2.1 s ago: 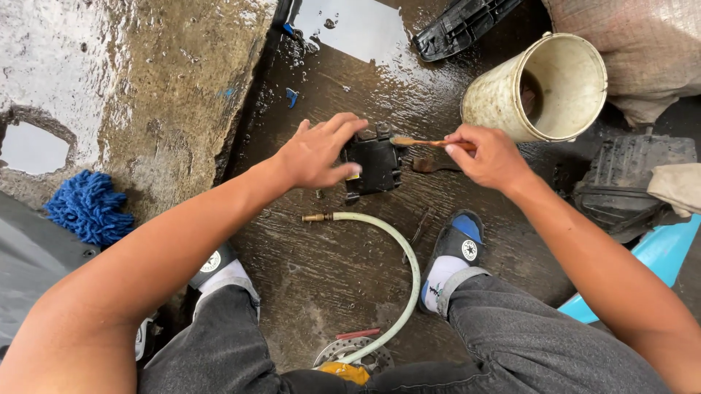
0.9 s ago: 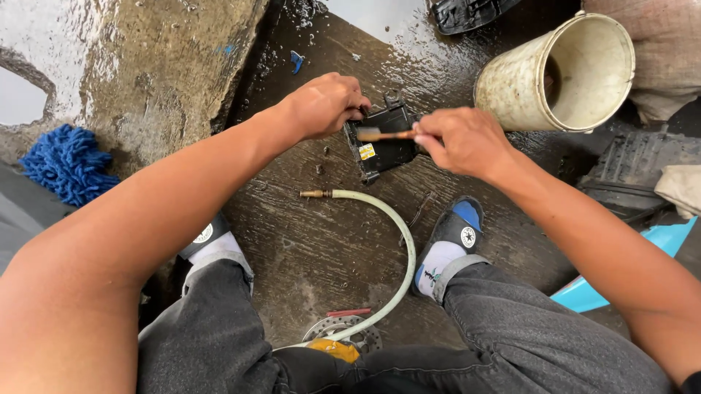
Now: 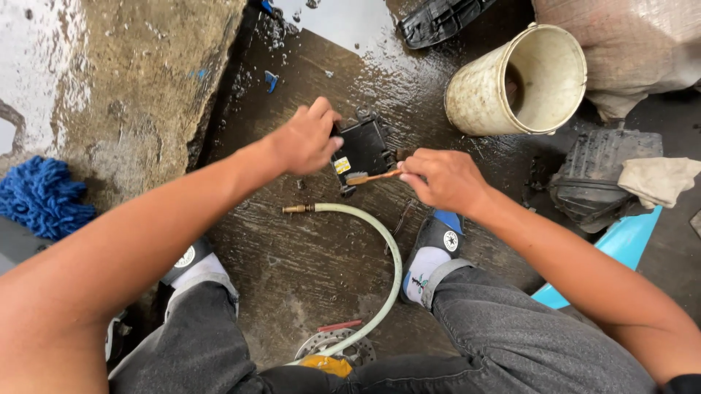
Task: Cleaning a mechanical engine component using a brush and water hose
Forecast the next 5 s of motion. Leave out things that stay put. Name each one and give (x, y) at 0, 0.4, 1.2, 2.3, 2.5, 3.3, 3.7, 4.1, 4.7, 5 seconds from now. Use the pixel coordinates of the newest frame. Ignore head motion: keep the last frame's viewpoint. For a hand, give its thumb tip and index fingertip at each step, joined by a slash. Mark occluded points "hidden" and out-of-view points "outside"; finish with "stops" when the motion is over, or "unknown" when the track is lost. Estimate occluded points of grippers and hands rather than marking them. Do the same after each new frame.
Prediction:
black engine component: (360, 151) (359, 154) (358, 154) (358, 153) (359, 155) (322, 136) (322, 136) (323, 135) (321, 137) (324, 141)
orange toothbrush: (384, 175) (413, 158) (409, 139) (381, 115) (397, 117) (436, 105) (389, 139) stops
white plastic bucket: (520, 82) (520, 82) (520, 82) (520, 82) (520, 82) (520, 82) (521, 62) (467, 73) (447, 69) (447, 69)
left hand: (335, 140)/(333, 124) (339, 145)/(331, 128) (338, 144)/(330, 127) (340, 142)/(329, 125) (341, 143)/(330, 126) (327, 149)/(300, 79) (308, 174)/(314, 102) (298, 173)/(321, 101) (304, 173)/(320, 102) (309, 172)/(322, 101)
right hand: (404, 176)/(414, 179) (426, 161)/(431, 162) (424, 142)/(428, 141) (403, 115)/(407, 122) (413, 125)/(417, 124) (433, 137)/(434, 119) (484, 92)/(491, 89) (431, 123)/(430, 119) (430, 161)/(435, 140) (431, 166)/(433, 150)

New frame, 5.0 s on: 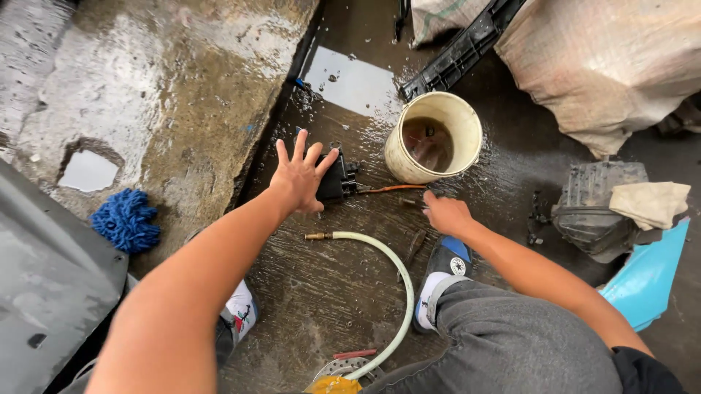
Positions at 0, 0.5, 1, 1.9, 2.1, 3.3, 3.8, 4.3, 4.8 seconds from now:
black engine component: (332, 178) (320, 165) (323, 154) (319, 150) stops
dark paintbrush: (418, 201) (432, 175) (428, 112) (369, 147) (349, 164) (354, 161) (354, 159) (360, 158) (365, 147)
left hand: (320, 207)/(332, 151) (316, 185)/(324, 129) (310, 182)/(324, 128) (308, 183)/(322, 129) (308, 183)/(323, 129) (309, 182)/(325, 127) stops
right hand: (428, 211)/(429, 198) (450, 163)/(443, 153) (437, 97)/(442, 93) (374, 152)/(369, 148) (353, 171)/(352, 163) (364, 164)/(363, 165) (364, 162)/(361, 165) (367, 163)/(364, 164) (368, 151)/(363, 143)

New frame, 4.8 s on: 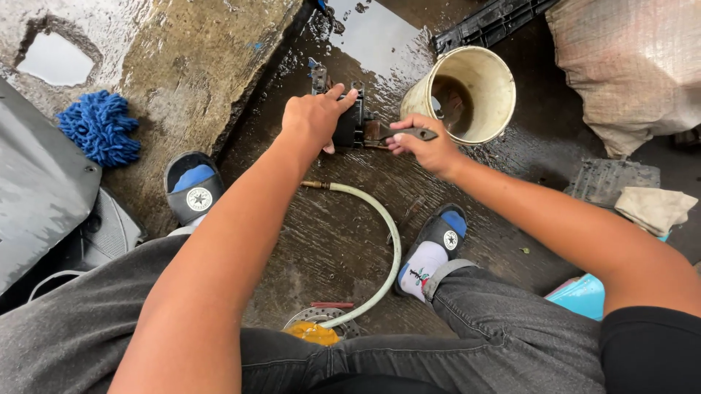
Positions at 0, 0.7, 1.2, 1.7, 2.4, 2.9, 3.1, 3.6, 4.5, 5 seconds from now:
black engine component: (344, 120) (347, 120) (348, 117) (347, 119) (347, 122) (351, 119) (348, 119) (348, 118) (343, 121) (336, 133)
dark paintbrush: (396, 131) (388, 154) (371, 176) (373, 178) (399, 163) (398, 157) (395, 147) (394, 140) (401, 146) (437, 126)
left hand: (325, 152)/(354, 94) (328, 148)/(356, 87) (326, 145)/(354, 85) (329, 151)/(355, 93) (330, 149)/(355, 92) (331, 148)/(355, 92) (331, 149)/(354, 93) (327, 147)/(352, 92) (324, 149)/(350, 90) (400, 114)/(396, 102)
right hand: (396, 135)/(392, 125) (399, 165)/(397, 154) (380, 180)/(377, 171) (370, 177)/(369, 171) (396, 163)/(397, 154) (402, 153)/(398, 150) (393, 144)/(391, 140) (392, 129)/(389, 137) (422, 127)/(412, 143) (449, 103)/(439, 124)

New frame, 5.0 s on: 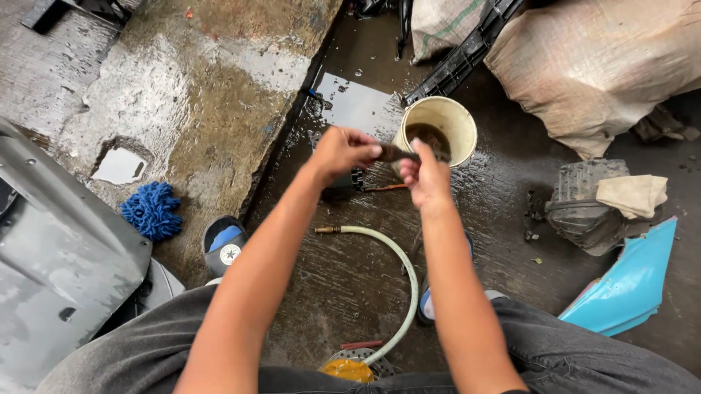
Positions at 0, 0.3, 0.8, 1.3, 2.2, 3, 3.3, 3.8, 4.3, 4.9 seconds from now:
dark paintbrush: (402, 154) (468, 48) (434, 152) (418, 118) (368, 173) (372, 211) stops
pale green hose with brass nozzle: (409, 264) (409, 264) (409, 264) (409, 264) (409, 264) (407, 287) (401, 272) (442, 223) (433, 199) (412, 188)
left hand: (377, 153)/(374, 146) (341, 33)/(339, 36) (284, 147)/(288, 137) (313, 158)/(312, 146) (290, 151)/(293, 149) (272, 207)/(267, 210) (315, 241)/(323, 207) (364, 148)/(364, 152) (352, 136)/(353, 126) (330, 114)/(337, 108)
right hand: (417, 138)/(414, 157) (475, 30)/(481, 36) (426, 160)/(430, 155) (421, 123)/(419, 121) (365, 179)/(365, 177) (359, 253)/(357, 240) (352, 235)/(356, 227) (395, 165)/(391, 154) (386, 142)/(382, 136) (369, 122)/(372, 121)

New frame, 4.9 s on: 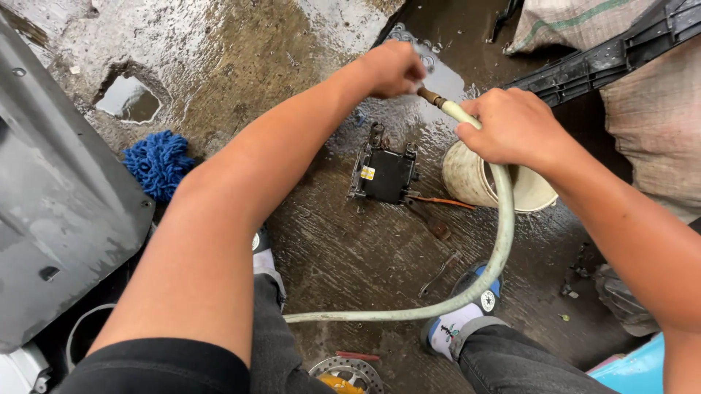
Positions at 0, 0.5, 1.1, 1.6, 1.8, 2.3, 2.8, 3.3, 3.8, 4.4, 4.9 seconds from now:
black engine component: (383, 174) (383, 174) (378, 178) (375, 175) (374, 174) (372, 174) (375, 174) (380, 176) (375, 177) (374, 166) (334, 147)
pale green hose with brass nozzle: (505, 235) (481, 248) (467, 249) (465, 245) (470, 250) (471, 251) (490, 252) (492, 291) (475, 303) (493, 306) (465, 295)
left hand: (409, 91)/(420, 86) (358, 114)/(360, 122) (367, 155)/(367, 137) (365, 148)/(366, 134) (365, 148)/(364, 135) (362, 149)/(361, 137) (361, 144)/(363, 137) (360, 150)/(365, 139) (362, 154)/(361, 146) (353, 163)/(351, 145) (292, 130)/(291, 119)
right hand: (471, 129)/(470, 125) (427, 149)/(432, 153) (414, 154)/(435, 166) (414, 149)/(437, 160) (413, 155)/(429, 164) (420, 152)/(442, 165) (444, 161)/(466, 168) (437, 190)/(458, 197) (415, 205)/(435, 222) (446, 224)/(455, 229) (416, 217)/(422, 216)

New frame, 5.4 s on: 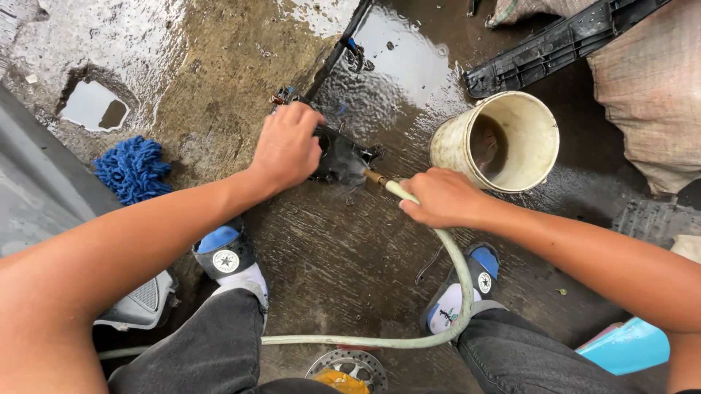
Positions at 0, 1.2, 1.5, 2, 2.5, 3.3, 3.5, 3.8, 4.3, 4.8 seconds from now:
black engine component: (326, 153) (314, 153) (314, 153) (314, 153) (323, 147) (362, 172) (361, 168) (356, 168) (351, 172) (351, 172)
orange toothbrush: (414, 190) (414, 190) (414, 190) (427, 191) (433, 191) (438, 179) (438, 180) (423, 168) (418, 179) (414, 180)
pale green hose with brass nozzle: (464, 278) (473, 267) (477, 257) (461, 257) (440, 267) stops
left hand: (314, 141)/(319, 120) (390, 163)/(387, 149) (388, 152)/(390, 147) (348, 158)/(358, 133) (318, 175)/(345, 139) (340, 199)/(375, 158) (333, 197)/(369, 153) (330, 197)/(366, 151) (327, 196)/(364, 152) (325, 193)/(364, 152)
right hand: (406, 207)/(419, 207) (426, 182)/(433, 195) (427, 175)/(418, 171) (412, 197)/(404, 187) (430, 207)/(421, 192) (456, 191)/(450, 190) (452, 191)/(447, 200) (433, 176)/(429, 183) (433, 185)/(426, 194) (427, 187)/(426, 194)

